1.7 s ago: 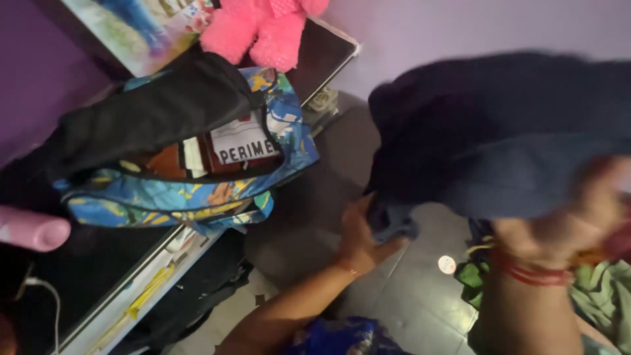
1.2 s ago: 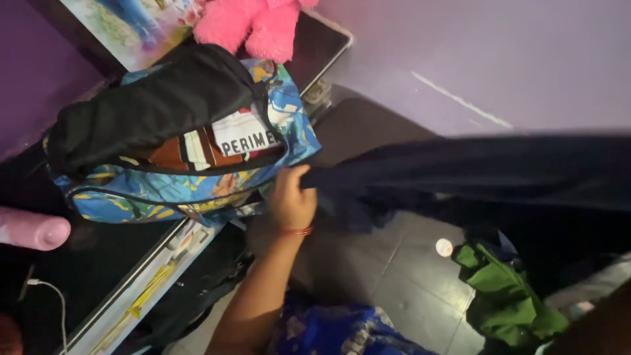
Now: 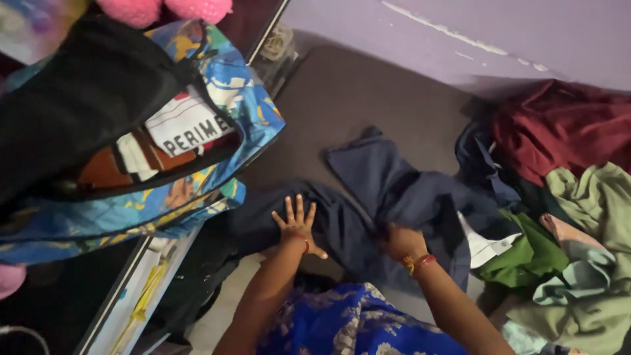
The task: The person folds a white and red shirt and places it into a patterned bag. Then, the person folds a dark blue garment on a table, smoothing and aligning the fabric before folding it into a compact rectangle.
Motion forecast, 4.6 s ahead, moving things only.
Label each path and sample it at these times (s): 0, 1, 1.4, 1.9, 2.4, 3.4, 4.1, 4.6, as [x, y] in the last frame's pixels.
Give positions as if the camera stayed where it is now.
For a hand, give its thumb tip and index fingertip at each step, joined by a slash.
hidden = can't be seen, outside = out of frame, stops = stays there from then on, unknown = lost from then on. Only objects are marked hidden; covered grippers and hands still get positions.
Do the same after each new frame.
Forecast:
dark blue trousers: [399, 217] [398, 237] [416, 215] [411, 209] [402, 183] [405, 167] [399, 168] [400, 162]
left hand: [324, 259]/[312, 202] [321, 255]/[311, 196] [324, 254]/[311, 195] [328, 249]/[313, 192] [330, 250]/[316, 190] [309, 229]/[298, 228] [315, 197]/[298, 174] [374, 208]/[375, 183]
right hand: [378, 244]/[390, 230] [371, 162]/[375, 149] [370, 199]/[380, 167] [413, 225]/[429, 206] [418, 168]/[428, 146] [407, 205]/[423, 184] [397, 213]/[411, 195] [401, 219]/[412, 198]

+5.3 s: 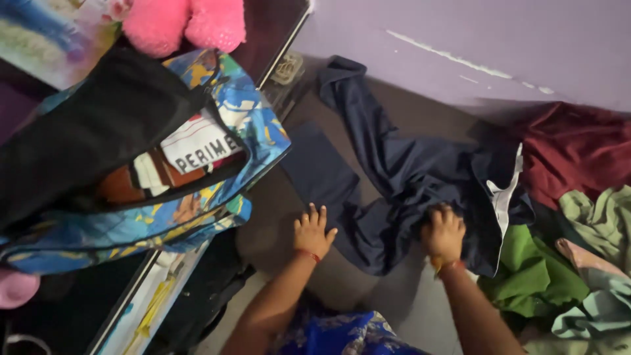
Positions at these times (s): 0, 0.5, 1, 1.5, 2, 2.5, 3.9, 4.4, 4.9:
dark blue trousers: [414, 192] [415, 192] [392, 191] [391, 194] [378, 190] [374, 186] [377, 181] [372, 177] [368, 177]
left hand: [335, 228]/[322, 204] [293, 227]/[285, 226] [365, 275]/[377, 240] [325, 246]/[323, 219] [346, 276]/[359, 247] [354, 273]/[360, 244] [345, 238]/[356, 203] [362, 219]/[366, 207] [350, 223]/[367, 209]
right hand: [426, 223]/[432, 207] [449, 256]/[445, 222] [389, 264]/[382, 253] [391, 288]/[403, 259] [421, 250]/[420, 235] [447, 242]/[447, 220] [435, 238]/[439, 224] [423, 235]/[429, 219] [419, 235]/[425, 219]

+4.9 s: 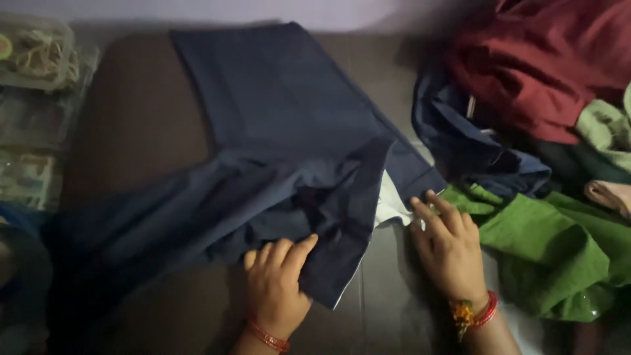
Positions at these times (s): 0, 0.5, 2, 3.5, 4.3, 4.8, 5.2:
dark blue trousers: [286, 177] [289, 186] [299, 183] [292, 172] [309, 157] [297, 145] [288, 188]
left hand: [299, 276]/[314, 238] [306, 269]/[317, 237] [313, 279]/[307, 247] [353, 259]/[323, 207] [328, 258]/[324, 202] [324, 253]/[330, 197] [328, 268]/[337, 251]
right hand: [416, 228]/[415, 199] [419, 233]/[417, 209] [436, 225]/[445, 191] [473, 213]/[483, 186] [463, 220]/[474, 195] [452, 212]/[458, 201] [452, 222]/[446, 213]

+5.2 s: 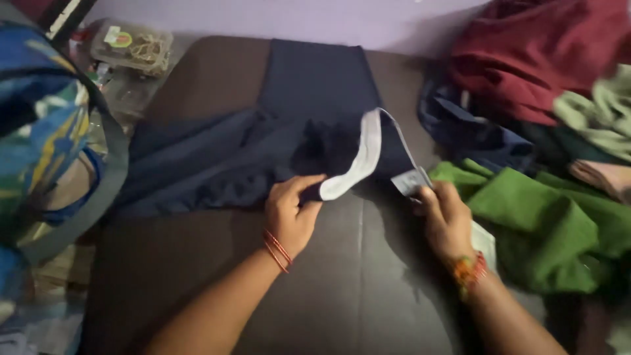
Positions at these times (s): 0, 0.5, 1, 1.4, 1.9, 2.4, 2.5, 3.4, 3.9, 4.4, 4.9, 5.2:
dark blue trousers: [296, 143] [303, 181] [295, 178] [278, 177] [280, 186] [280, 191] [282, 189] [273, 184] [277, 184] [269, 178] [269, 174] [269, 181]
light green shirt: [596, 118] [596, 118] [596, 118] [596, 118] [596, 118] [596, 118] [596, 118] outside outside [629, 176] stops
left hand: [317, 201]/[322, 181] [339, 243]/[342, 207] [342, 252]/[343, 231] [343, 259]/[342, 219] [345, 272]/[340, 227] [345, 273]/[340, 231] [345, 273]/[340, 231] [341, 263]/[333, 225] [340, 267]/[333, 228] [333, 268]/[329, 230] [335, 267]/[329, 227] [338, 264]/[331, 225]
right hand: [424, 191]/[422, 189] [400, 227]/[411, 220] [393, 231]/[403, 223] [377, 249]/[383, 222] [376, 250]/[378, 224] [374, 256]/[380, 228] [373, 262]/[382, 230] [501, 139]/[527, 136] [518, 151]/[539, 143] [614, 87]/outside [603, 124]/[599, 130] [594, 128]/[589, 136]

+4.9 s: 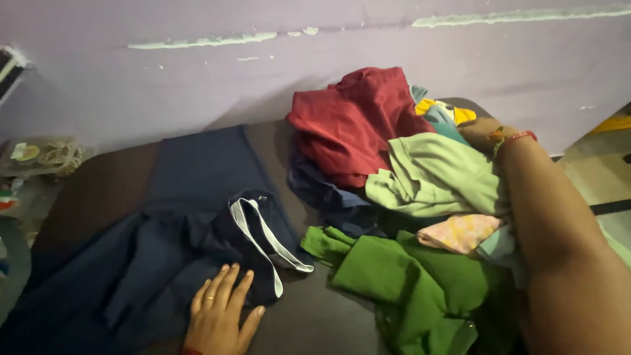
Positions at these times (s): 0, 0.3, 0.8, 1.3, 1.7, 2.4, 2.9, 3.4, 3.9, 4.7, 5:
dark blue trousers: [177, 237] [177, 244] [179, 241] [176, 243] [177, 240] [178, 241] [192, 226] [191, 212] [188, 217] [178, 229] [184, 227]
maroon garment: [353, 123] [353, 123] [353, 123] [327, 154] [344, 137] [349, 126] stops
grey shorts: hidden hidden hidden hidden hidden hidden [428, 100] [397, 83] [430, 80] [476, 183] [445, 183]
grey-blue garment: [481, 148] [459, 155] [477, 169] stops
left hand: [260, 310]/[247, 273] [261, 307]/[247, 271] [262, 309]/[250, 271] [261, 303]/[259, 274] [256, 299]/[258, 275] [253, 298]/[256, 274] [259, 290]/[260, 266] [258, 277]/[259, 253] [259, 280]/[261, 256] [258, 285]/[258, 260] [253, 286]/[251, 262]
right hand: [451, 136]/[454, 139] [446, 140]/[448, 146] [344, 157]/[346, 115] [304, 228]/[294, 186] [323, 216]/[324, 187] [348, 191]/[340, 182] [442, 86]/[440, 70] [393, 108]/[397, 102] [440, 75]/[450, 66] [519, 163]/[517, 144] [403, 109]/[402, 92]

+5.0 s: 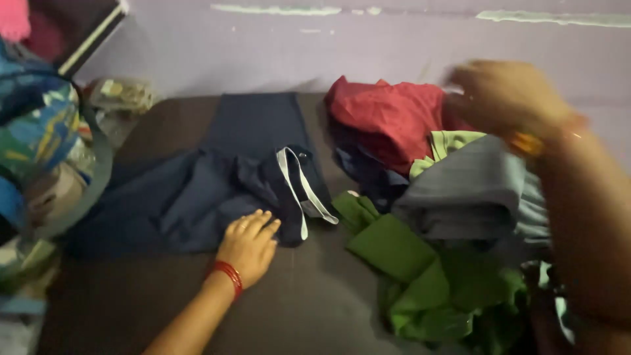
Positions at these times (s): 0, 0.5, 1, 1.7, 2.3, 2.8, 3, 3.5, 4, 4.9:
dark blue trousers: [227, 177] [228, 185] [205, 182] [206, 179] [213, 174] [213, 177] [217, 177] [207, 186] [196, 185] [204, 191]
light green shirt: [446, 148] [446, 148] [446, 148] [446, 148] [599, 258] [460, 174] [422, 151] stops
maroon garment: [385, 118] [399, 127] [373, 118] stops
left hand: [274, 243]/[276, 223] [268, 246]/[272, 232] [263, 250]/[262, 223] [271, 267]/[261, 226] [273, 267]/[265, 226] [277, 258]/[269, 220] [278, 257]/[269, 220] [270, 247]/[267, 240] [203, 227]/[210, 227] [258, 261]/[262, 245]
right hand: [447, 107]/[449, 92] [369, 219]/[363, 170] [413, 287]/[423, 244] [562, 259]/[605, 249] [518, 315]/outside unknown

